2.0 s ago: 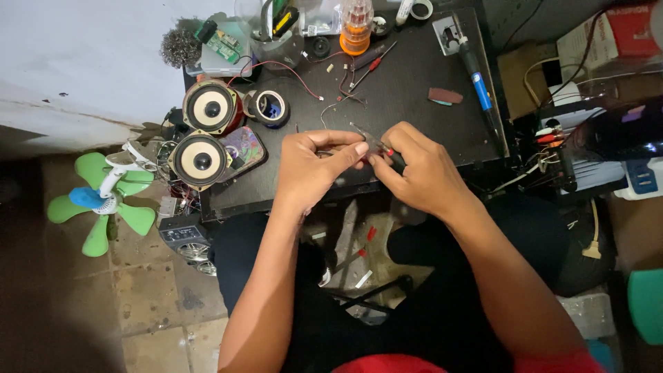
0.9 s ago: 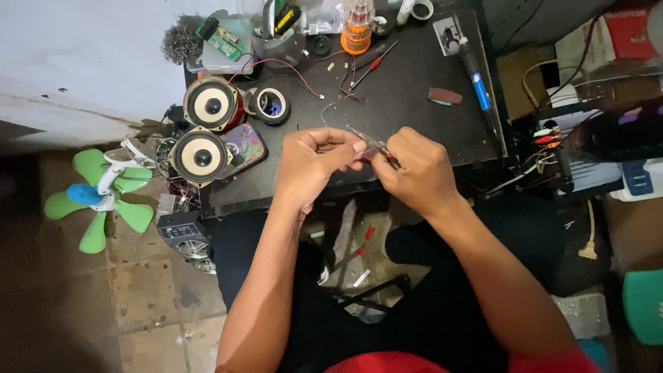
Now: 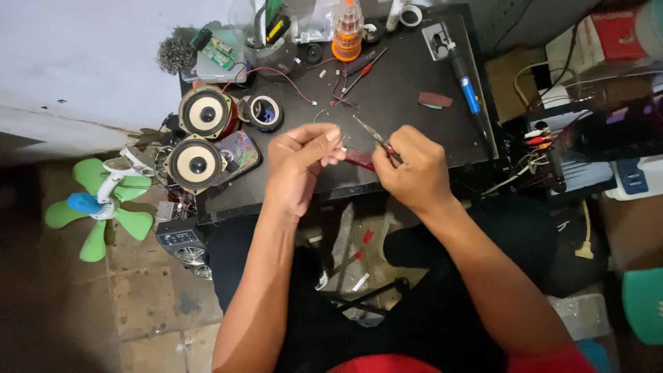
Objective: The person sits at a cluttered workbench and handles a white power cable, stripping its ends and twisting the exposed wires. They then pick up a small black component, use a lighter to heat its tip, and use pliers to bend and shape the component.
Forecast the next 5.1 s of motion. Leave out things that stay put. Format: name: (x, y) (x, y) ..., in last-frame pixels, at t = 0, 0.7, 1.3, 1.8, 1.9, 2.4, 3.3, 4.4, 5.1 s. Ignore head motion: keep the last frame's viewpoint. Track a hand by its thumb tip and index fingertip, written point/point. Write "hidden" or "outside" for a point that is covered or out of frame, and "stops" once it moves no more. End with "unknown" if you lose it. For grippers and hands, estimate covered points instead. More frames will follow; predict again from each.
needle-nose pliers with red and black handles: (384, 145) (397, 140) (375, 147) (370, 147) (369, 147) (371, 148) (401, 145) (403, 154) (403, 154)
small black component with wire leads: (343, 142) (350, 147) (360, 153) (358, 152) (358, 151) (356, 149) (355, 139) (365, 144) (366, 159)
left hand: (339, 136)/(339, 131) (347, 140)/(346, 134) (359, 150)/(355, 142) (357, 151)/(355, 142) (356, 150)/(354, 143) (354, 145)/(353, 143) (354, 140)/(352, 135) (360, 141)/(360, 139) (363, 164)/(364, 160)
right hand: (386, 141)/(398, 165) (389, 141)/(381, 124) (370, 147)/(358, 136) (369, 148)/(361, 134) (367, 149)/(362, 138) (371, 148)/(377, 151) (404, 157)/(415, 140) (373, 140)/(372, 139) (372, 157)/(367, 157)

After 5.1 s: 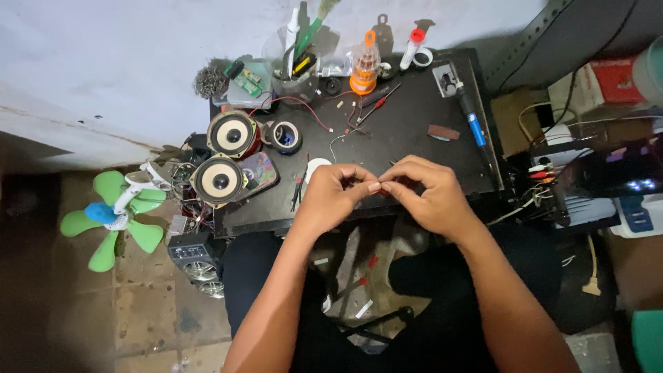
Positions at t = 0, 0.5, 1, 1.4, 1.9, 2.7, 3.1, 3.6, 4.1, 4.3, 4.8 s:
needle-nose pliers with red and black handles: (414, 183) (414, 183) (414, 183) (414, 183) (414, 183) (431, 173) (451, 157) (445, 152) (446, 152) (447, 154) (452, 158)
small black component with wire leads: (378, 183) (375, 177) (378, 185) hidden hidden (383, 150) (390, 152) (390, 153) (393, 147) (394, 149) (400, 145)
red lighter: (382, 191) (382, 191) (382, 191) (382, 191) (368, 182) (379, 190) stops
left hand: (375, 187)/(376, 184) (380, 182)/(381, 178) (377, 188)/(377, 184) (329, 152)/(329, 151) (309, 142)/(306, 140) (381, 156)/(381, 148) (392, 149)/(392, 141) (394, 147)/(395, 141) (392, 144)/(394, 140) (392, 145)/(395, 140) (396, 139)/(399, 134)
right hand: (385, 181)/(379, 181) (394, 176)/(388, 173) (388, 183)/(383, 182) (390, 173)/(388, 171) (370, 192)/(376, 180) (421, 194)/(431, 173) (437, 184)/(439, 160) (430, 179)/(434, 152) (428, 179)/(432, 150) (429, 180)/(432, 152) (434, 185)/(435, 160)

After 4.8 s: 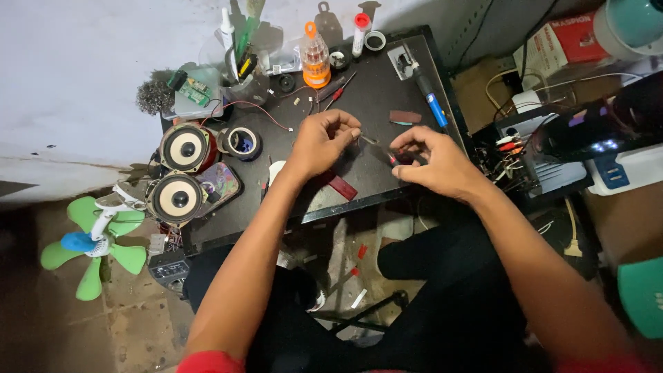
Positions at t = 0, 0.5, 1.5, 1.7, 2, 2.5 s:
left hand: (356, 131)/(359, 126) (358, 137)/(363, 132) (352, 158)/(345, 150) (352, 155)/(347, 155) (361, 160)/(356, 162) (366, 143)/(361, 134)
right hand: (397, 174)/(396, 149) (395, 172)/(395, 140) (386, 167)/(387, 147) (384, 167)/(387, 148) (379, 168)/(387, 150) (377, 167)/(383, 151)

